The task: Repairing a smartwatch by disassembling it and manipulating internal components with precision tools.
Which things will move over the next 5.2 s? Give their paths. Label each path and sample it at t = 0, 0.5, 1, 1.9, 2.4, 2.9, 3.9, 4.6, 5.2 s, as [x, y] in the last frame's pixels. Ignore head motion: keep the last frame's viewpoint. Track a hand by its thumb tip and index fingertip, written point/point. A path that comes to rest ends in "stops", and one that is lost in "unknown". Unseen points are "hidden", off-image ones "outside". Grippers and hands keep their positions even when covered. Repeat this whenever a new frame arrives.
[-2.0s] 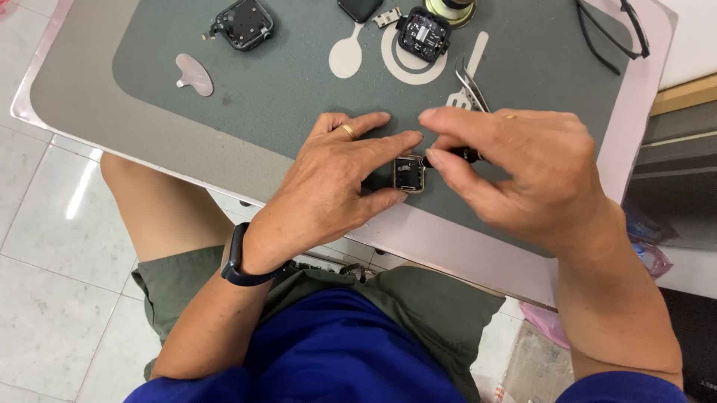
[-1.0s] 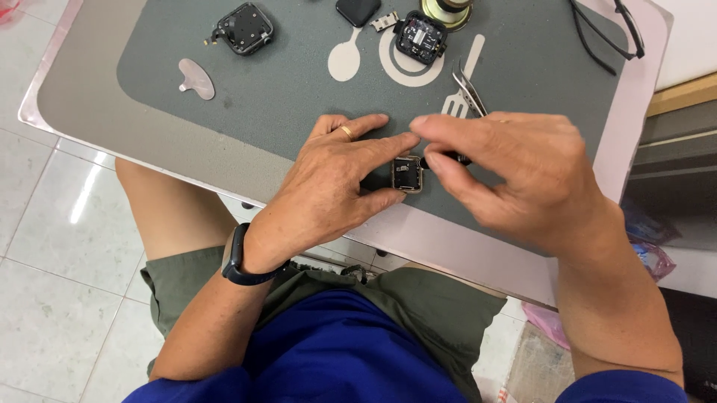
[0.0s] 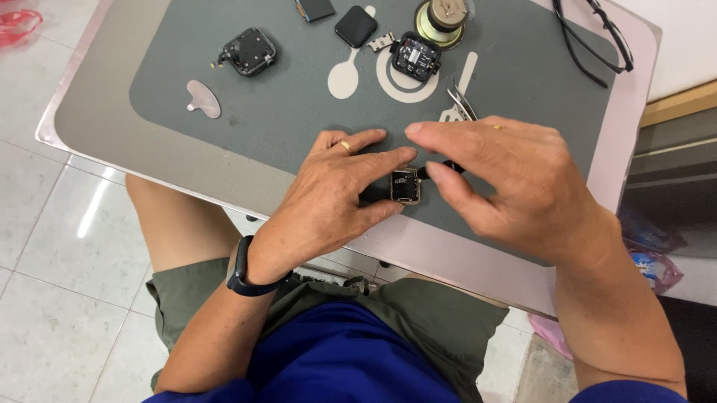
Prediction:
black precision screwdriver: [451, 168] [449, 172] [446, 171] [449, 166] [436, 174] [447, 169] [450, 167] [448, 168] [444, 171]
left hand: [398, 205]/[411, 154] [397, 204]/[412, 154] [397, 204]/[412, 154] [397, 203]/[412, 155] [396, 201]/[403, 168] [396, 204]/[411, 155] [397, 202]/[411, 151] [399, 205]/[412, 154] [397, 204]/[418, 152]
right hand: [437, 153]/[419, 134] [454, 163]/[415, 140] [429, 170]/[414, 136] [431, 156]/[424, 133] [453, 170]/[407, 152] [425, 155]/[417, 133] [426, 151]/[421, 131] [412, 164]/[418, 125] [438, 155]/[411, 131]

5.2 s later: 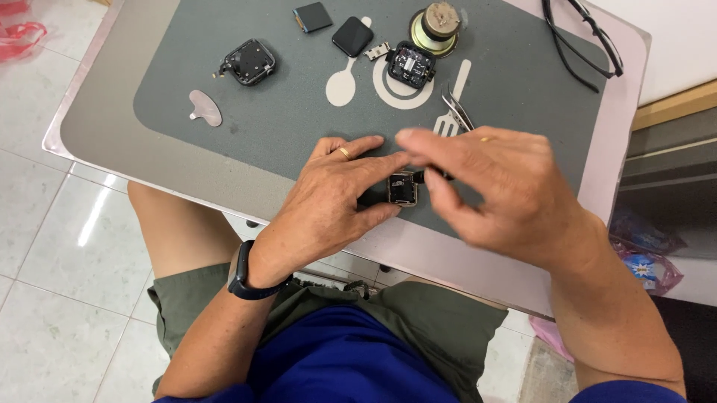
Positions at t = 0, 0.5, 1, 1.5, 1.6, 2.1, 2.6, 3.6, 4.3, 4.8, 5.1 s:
left hand: [395, 207]/[415, 157] [396, 206]/[402, 174] [395, 207]/[409, 158] stops
right hand: [434, 159]/[407, 137] [426, 168]/[401, 151] [435, 150]/[415, 143] [437, 165]/[408, 139] [428, 157]/[412, 142] [425, 155]/[421, 135] [435, 154]/[411, 137] [433, 161]/[407, 141] [417, 169]/[414, 134] [443, 157]/[415, 143] [443, 150]/[423, 132]

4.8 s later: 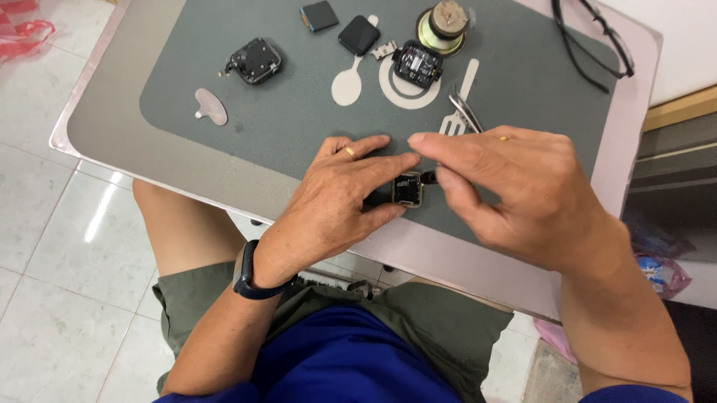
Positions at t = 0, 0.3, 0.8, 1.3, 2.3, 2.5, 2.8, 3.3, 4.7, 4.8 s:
black precision screwdriver: [439, 176] [448, 172] [445, 175] [456, 168] [447, 174] [459, 167] [459, 169] [450, 172] [450, 173] [440, 175]
right hand: [449, 157]/[421, 143] [450, 150]/[429, 132] [454, 172]/[419, 144] [438, 147]/[430, 126] [451, 167]/[420, 135] [427, 155]/[432, 120] [428, 149]/[433, 125] [449, 164]/[422, 132] [424, 152]/[414, 146] [459, 166]/[417, 153]

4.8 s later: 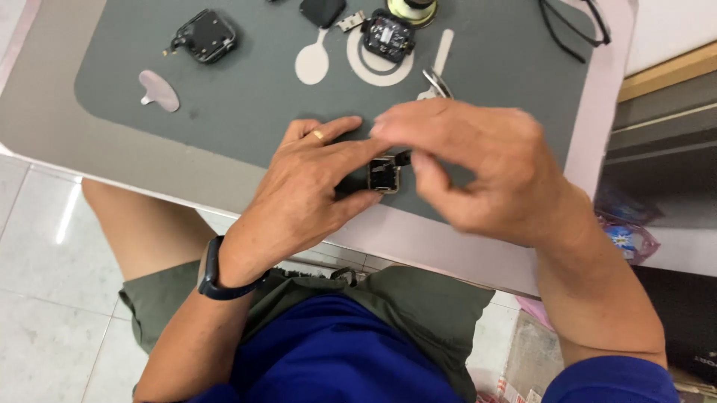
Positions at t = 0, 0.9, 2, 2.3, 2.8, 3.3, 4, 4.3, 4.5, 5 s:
black precision screwdriver: [412, 158] [432, 146] [434, 146] [427, 145] [412, 161] [415, 160] [430, 151] [426, 153] [427, 152] [426, 147]
right hand: [432, 146]/[386, 134] [406, 122]/[403, 109] [401, 129]/[403, 104] [428, 122]/[396, 95] [405, 155]/[379, 137] [408, 129]/[389, 135] [404, 134]/[393, 114] [400, 139]/[392, 107] [417, 147]/[396, 98] [428, 143]/[396, 93]

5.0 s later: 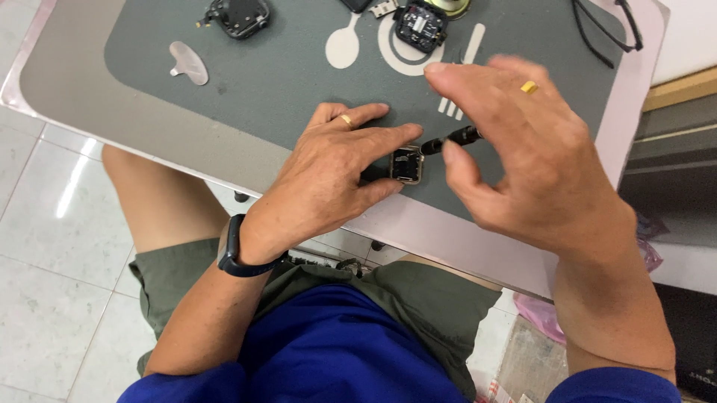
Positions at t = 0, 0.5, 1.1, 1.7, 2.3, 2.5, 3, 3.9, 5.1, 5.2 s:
right hand: [460, 134]/[437, 79] [431, 128]/[436, 92] [460, 140]/[422, 111] [440, 117]/[442, 93] [437, 130]/[428, 101] [462, 122]/[434, 94] [457, 134]/[420, 113] [444, 115]/[432, 101] [454, 131]/[433, 99] [430, 121]/[443, 95]

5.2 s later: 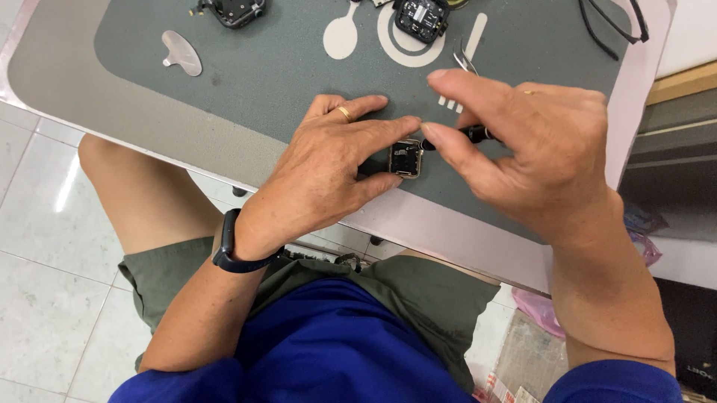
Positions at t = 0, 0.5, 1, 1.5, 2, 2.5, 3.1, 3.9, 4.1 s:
black precision screwdriver: [468, 134] [470, 131] [459, 138] [472, 125] [467, 129] [474, 124] [488, 116] [474, 119] [471, 126]
right hand: [429, 112]/[442, 85] [455, 109]/[442, 76] [432, 136]/[423, 92] [446, 103]/[442, 63] [468, 136]/[437, 69] [437, 121]/[447, 51] [475, 120]/[480, 31] [455, 113]/[449, 54] [457, 104]/[435, 78]

